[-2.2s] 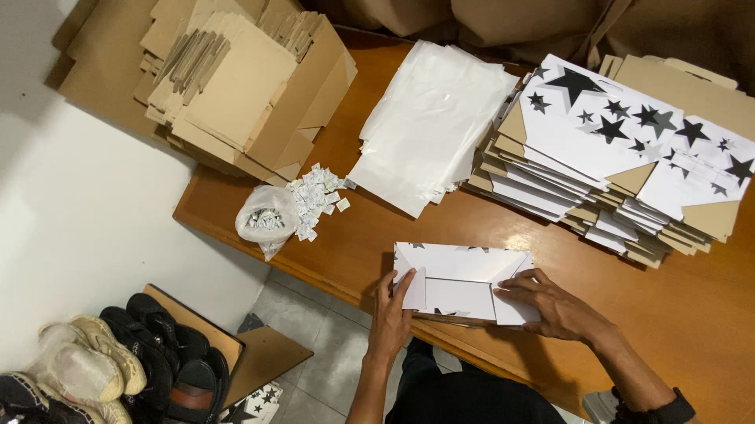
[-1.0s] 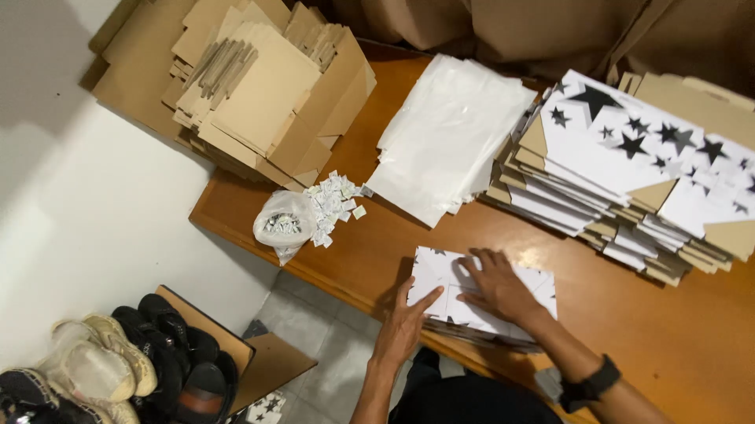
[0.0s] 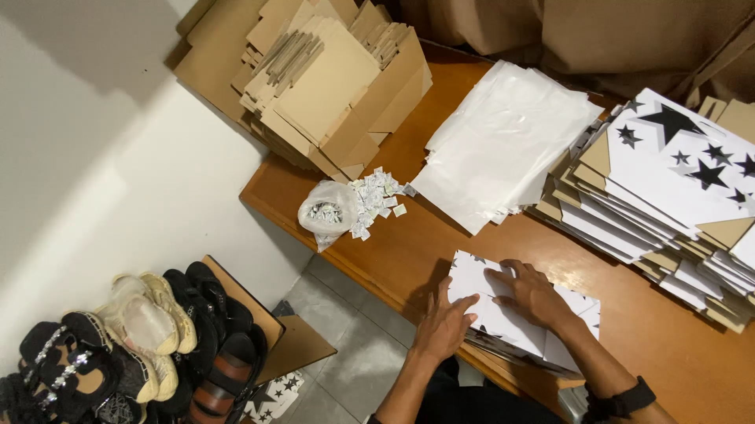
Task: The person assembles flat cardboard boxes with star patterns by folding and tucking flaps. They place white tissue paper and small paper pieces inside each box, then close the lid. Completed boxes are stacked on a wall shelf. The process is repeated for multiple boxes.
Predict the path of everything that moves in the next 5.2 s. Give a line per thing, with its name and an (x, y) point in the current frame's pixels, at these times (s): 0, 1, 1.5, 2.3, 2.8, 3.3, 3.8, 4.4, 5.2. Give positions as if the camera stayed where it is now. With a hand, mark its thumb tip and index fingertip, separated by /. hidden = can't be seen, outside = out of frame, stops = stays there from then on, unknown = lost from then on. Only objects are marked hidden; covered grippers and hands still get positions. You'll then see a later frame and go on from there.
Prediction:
star-patterned cardboard shoe box: (521, 313) (522, 317) (524, 261) (504, 288) (494, 291) (495, 295) (491, 278) (534, 232) (548, 316)
left hand: (473, 319)/(475, 297) (480, 323)/(455, 283) (466, 314)/(427, 262) (445, 311)/(422, 277) (420, 288)/(415, 277) (419, 290)/(418, 279) (409, 293)/(394, 258) (503, 316)/(463, 259) (489, 273)/(488, 247)
right hand: (495, 301)/(488, 272) (580, 333)/(610, 301) (594, 338)/(641, 307) (580, 333)/(587, 306) (573, 355)/(564, 338) (555, 294)/(569, 262) (565, 300)/(559, 291) (543, 308)/(559, 309) (617, 358)/(624, 346)

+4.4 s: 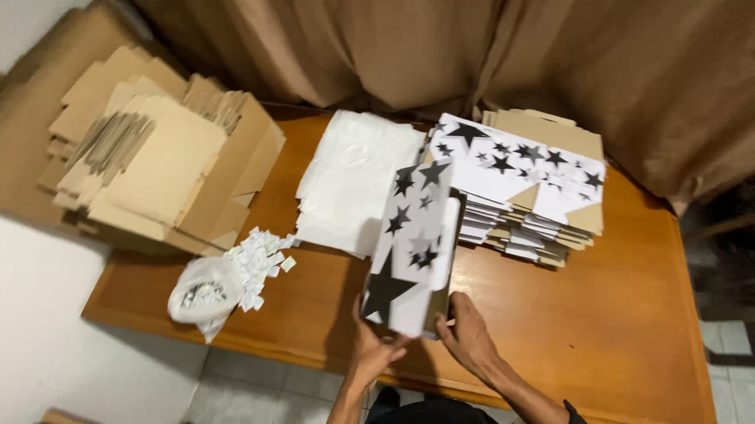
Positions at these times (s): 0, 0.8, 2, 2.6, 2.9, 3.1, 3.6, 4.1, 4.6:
star-patterned cardboard shoe box: (410, 253) (450, 320) (459, 293) stops
left hand: (411, 337)/(362, 300) (389, 303)/(381, 280) (407, 286)/(399, 256) (376, 304)/(364, 286) (342, 363)/(344, 359) (347, 364)/(347, 357) (306, 285)/(306, 271) (317, 236)/(306, 225) (322, 220)/(315, 213)
right hand: (438, 315)/(450, 311) (507, 331)/(508, 319) (496, 296)/(518, 270) (504, 302)/(532, 272) (470, 335)/(480, 298) (425, 344)/(428, 305) (351, 286)/(368, 256) (332, 237)/(352, 216) (344, 223)/(345, 212)

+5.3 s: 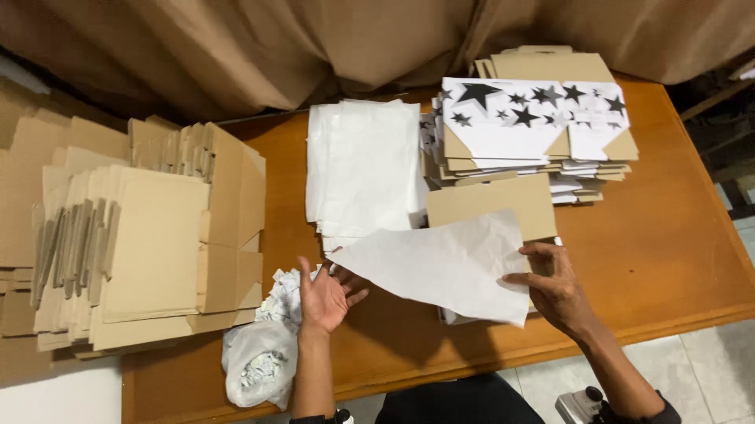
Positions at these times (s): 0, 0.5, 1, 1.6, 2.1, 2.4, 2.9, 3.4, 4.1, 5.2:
white tissue paper sheet: (442, 266) (475, 283) (475, 282) (501, 281) (490, 292) (486, 298) (484, 297) stops
left hand: (296, 260)/(341, 250) (397, 289)/(385, 280) (421, 302)/(416, 305) (472, 295)/(463, 278) (465, 323)/(469, 278) (454, 314)/(463, 269) (452, 324)/(457, 276) (464, 336)/(438, 307) (326, 376)/(312, 368) (326, 343)/(321, 337)
right hand: (531, 278)/(506, 280) (579, 278)/(560, 272) (552, 282)/(553, 269) (560, 287)/(546, 268) (522, 294)/(500, 264) (518, 297)/(497, 263) (513, 295)/(494, 268) (484, 324)/(467, 292) (344, 361)/(334, 339) (321, 318)/(316, 304)

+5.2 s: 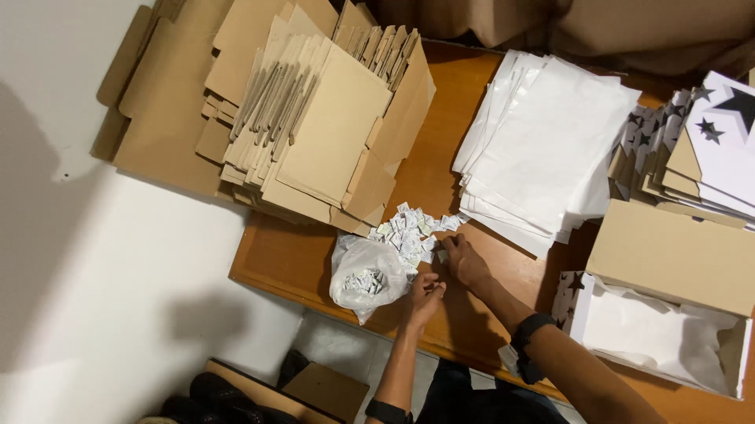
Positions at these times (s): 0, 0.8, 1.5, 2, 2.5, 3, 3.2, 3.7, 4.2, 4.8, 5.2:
star-patterned cardboard shoe box: (661, 306) (661, 306) (656, 298) (653, 308) (686, 338) (664, 333) (674, 336) (707, 346) (670, 329) (666, 327) (662, 326)
small white paper packet: (442, 253) (516, 291) (664, 322) (664, 322) hidden hidden hidden hidden hidden hidden hidden
left hand: (443, 285)/(437, 276) (519, 295)/(514, 289) (620, 263)/(591, 244) (604, 253)/(583, 243) (590, 336)/(580, 316) (583, 337)/(566, 314) (583, 340)/(572, 324) (680, 387)/(681, 353) (639, 360)/(664, 356) (626, 362)/(645, 356) (633, 367)/(647, 359)
right hand: (447, 259)/(446, 243) (537, 304)/(538, 298) outside outside/(753, 292) outside (718, 391)/(740, 385) (747, 406)/outside (721, 396)/(732, 379) (676, 374)/(672, 369) (669, 392)/(664, 366) (659, 389)/(652, 365)

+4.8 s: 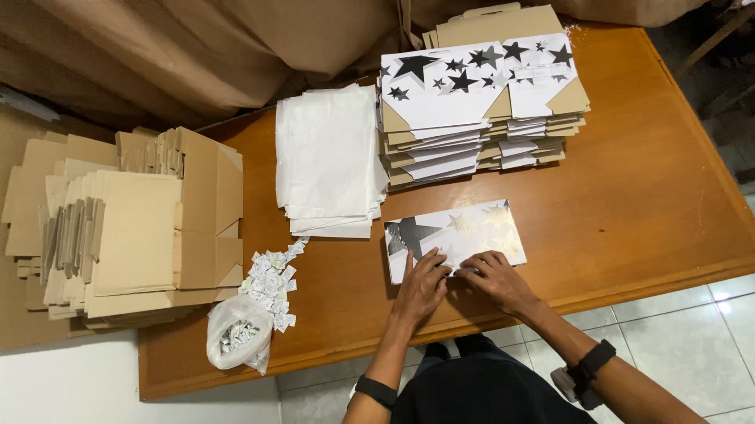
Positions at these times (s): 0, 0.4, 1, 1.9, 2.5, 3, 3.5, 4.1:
star-patterned cardboard shoe box: (454, 241) (453, 242) (454, 242) (457, 248) (441, 276) outside outside hidden
left hand: (441, 282)/(449, 270) (447, 283)/(449, 271) (450, 281)/(452, 272) (419, 283)/(416, 290) unknown
right hand: (478, 286)/(457, 270) (474, 287)/(455, 273) (469, 278)/(462, 265) (535, 214)/(530, 199) (505, 276)/(480, 246) (487, 387)/(448, 369) outside unknown

